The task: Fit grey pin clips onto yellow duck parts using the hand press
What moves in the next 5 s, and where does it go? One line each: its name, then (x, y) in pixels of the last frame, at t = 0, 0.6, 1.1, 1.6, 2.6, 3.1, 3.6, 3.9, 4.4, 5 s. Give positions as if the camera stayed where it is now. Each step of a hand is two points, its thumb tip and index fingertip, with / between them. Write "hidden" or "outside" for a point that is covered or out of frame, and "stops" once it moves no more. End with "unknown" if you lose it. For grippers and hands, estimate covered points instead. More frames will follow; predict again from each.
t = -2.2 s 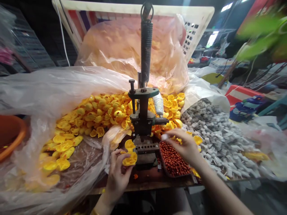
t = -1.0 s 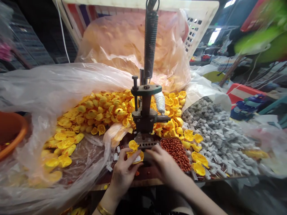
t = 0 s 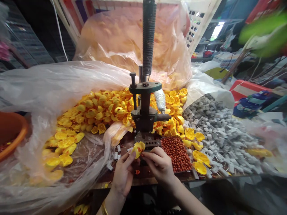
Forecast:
tape-wrapped press lever: (160, 100) (160, 100) (160, 100) (160, 100) (172, 87) (164, 92) (160, 100) (160, 97) stops
yellow duck shell: (139, 149) (139, 148) (137, 147) (137, 147) (144, 138) (136, 138) hidden hidden hidden hidden
grey pin clip: (130, 150) (130, 150) (129, 150) (134, 146) (142, 140) (135, 139) hidden hidden hidden hidden
yellow duck shell: (101, 128) (101, 128) (101, 128) (101, 128) (101, 128) (101, 128) (101, 128) (102, 129) (106, 137) (139, 158)
grey pin clip: hidden hidden hidden hidden hidden hidden hidden hidden (185, 126) (152, 147)
left hand: (136, 151)/(137, 150) (137, 152)/(138, 149) (136, 151)/(136, 150) (137, 152)/(136, 147) (140, 143)/(144, 144) (138, 141)/(138, 138) (90, 147)/(92, 145) (107, 129)/(101, 126) (107, 142)/(106, 141) (131, 161)/(141, 151)
right hand: (146, 156)/(141, 154) (142, 157)/(141, 159) (143, 155)/(141, 159) (144, 155)/(143, 159) (175, 48)/(168, 72) (163, 67)/(158, 74) (162, 98)/(161, 104) (178, 113)/(179, 115) (184, 126)/(183, 124) (154, 146)/(155, 142)

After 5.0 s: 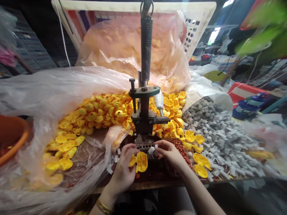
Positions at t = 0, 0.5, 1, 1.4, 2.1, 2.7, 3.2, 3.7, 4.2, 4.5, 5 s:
yellow duck shell: (139, 161) (137, 173) (131, 170) (125, 170) (124, 169) (131, 171) (133, 174) (138, 157) (136, 153) (137, 152) (136, 151)
grey pin clip: (152, 150) (144, 157) (146, 153) (149, 152) (157, 155) (140, 166) (139, 168) (138, 163) (130, 153) stops
grey pin clip: hidden (139, 160) (140, 155) (141, 154) hidden hidden hidden hidden hidden hidden hidden
left hand: (132, 164)/(141, 154) (139, 174)/(144, 168) (135, 173)/(137, 166) (123, 170)/(133, 157) (122, 168)/(121, 156) (129, 180)/(132, 169) (136, 182)/(135, 170) (137, 166)/(138, 159) (134, 156)/(134, 153) (135, 156)/(136, 153) (135, 154)/(137, 152)
right hand: (154, 148)/(155, 145) (145, 160)/(143, 155) (145, 155)/(145, 149) (147, 153)/(147, 149) (156, 156)/(157, 151) (140, 168)/(141, 168) (141, 170)/(141, 167) (153, 155)/(153, 156) (149, 156)/(146, 155) (143, 159)/(139, 157) (141, 156)/(141, 155)

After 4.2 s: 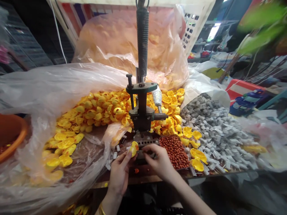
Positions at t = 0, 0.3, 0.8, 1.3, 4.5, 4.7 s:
yellow duck shell: (134, 149) (135, 148) (135, 147) (141, 137) hidden hidden
grey pin clip: (129, 149) (129, 149) (128, 148) (140, 139) hidden hidden
yellow duck shell: hidden hidden hidden hidden (85, 143) (94, 136)
grey pin clip: hidden hidden hidden hidden (198, 120) (178, 130)
yellow duck shell: hidden hidden hidden hidden (97, 141) (98, 147)
left hand: (132, 152)/(133, 149) (133, 152)/(135, 149) (133, 150)/(136, 148) (142, 142)/(143, 140) (91, 145)/(86, 138) (91, 145)/(96, 140)
right hand: (147, 152)/(144, 151) (141, 154)/(138, 153) (140, 152)/(140, 151) (166, 93)/(162, 97) (193, 120)/(196, 118) (177, 132)/(175, 125)

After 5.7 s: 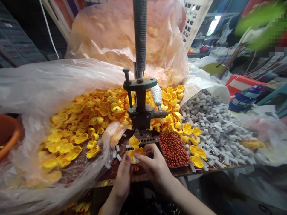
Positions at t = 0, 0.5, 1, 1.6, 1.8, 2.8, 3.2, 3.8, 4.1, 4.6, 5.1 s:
tape-wrapped press lever: (157, 95) (157, 95) (157, 95) (157, 95) (157, 95) (161, 81) (163, 71) (156, 96) stops
yellow duck shell: (135, 150) (135, 150) (135, 148) (135, 148) (136, 148) (141, 136) (135, 136) hidden hidden hidden hidden
grey pin clip: (136, 159) (128, 147) (128, 147) (128, 147) (127, 148) (139, 138) (137, 136) hidden hidden hidden hidden
yellow duck shell: (92, 150) (92, 150) (92, 150) (92, 150) (92, 150) (92, 150) (92, 150) (96, 147) (93, 149) (137, 153) (132, 149)
grey pin clip: hidden hidden hidden hidden hidden hidden hidden hidden (187, 115) (166, 131) (133, 157)
left hand: (129, 154)/(133, 145) (134, 154)/(132, 150) (133, 151)/(134, 148) (133, 151)/(134, 148) (133, 151)/(135, 149) (143, 140)/(143, 139) (143, 137)/(142, 140) (98, 150)/(96, 143) (100, 151)/(96, 147) (134, 163)/(134, 152) (134, 159)/(135, 150)
right hand: (141, 161)/(132, 156) (166, 144)/(166, 146) (148, 152)/(142, 151) (139, 154)/(141, 157) (139, 155)/(141, 157) unknown

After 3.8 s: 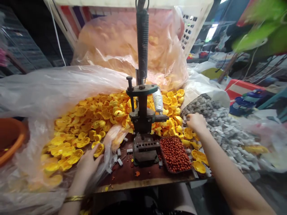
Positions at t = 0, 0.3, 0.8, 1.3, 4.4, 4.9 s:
yellow duck shell: (98, 149) (95, 150) (139, 155) (133, 151) hidden hidden
grey pin clip: hidden (188, 118) (167, 134) (135, 159) hidden hidden
yellow duck shell: hidden hidden hidden hidden (78, 152) (90, 155)
left hand: (99, 152)/(97, 145) (102, 153)/(98, 149) (135, 166)/(135, 155) (135, 162)/(136, 153) unknown
right hand: (187, 120)/(187, 119) (186, 119)/(189, 119) (145, 165)/(141, 165) (162, 148)/(158, 150) (186, 117)/(185, 117) (188, 116)/(187, 114)

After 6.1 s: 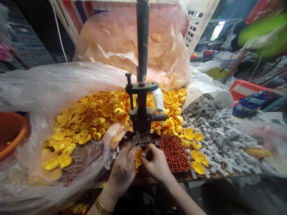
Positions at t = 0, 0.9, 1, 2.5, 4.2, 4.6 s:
yellow duck shell: (138, 157) (137, 152) (136, 151) (141, 139) hidden hidden
grey pin clip: (143, 155) (142, 159) (142, 159) (139, 140) hidden hidden
yellow duck shell: hidden hidden hidden hidden (103, 146) (131, 150)
grey pin clip: hidden hidden hidden hidden (172, 134) (141, 158)
left hand: (130, 158)/(139, 147) (129, 160)/(126, 147) (133, 162)/(132, 149) (141, 142)/(143, 138) (109, 150)/(105, 141) (125, 159)/(134, 147)
right hand: (142, 156)/(146, 156) (135, 162)/(143, 155) (135, 161)/(142, 155) (162, 123)/(160, 125) (169, 137)/(170, 135) (143, 159)/(138, 156)

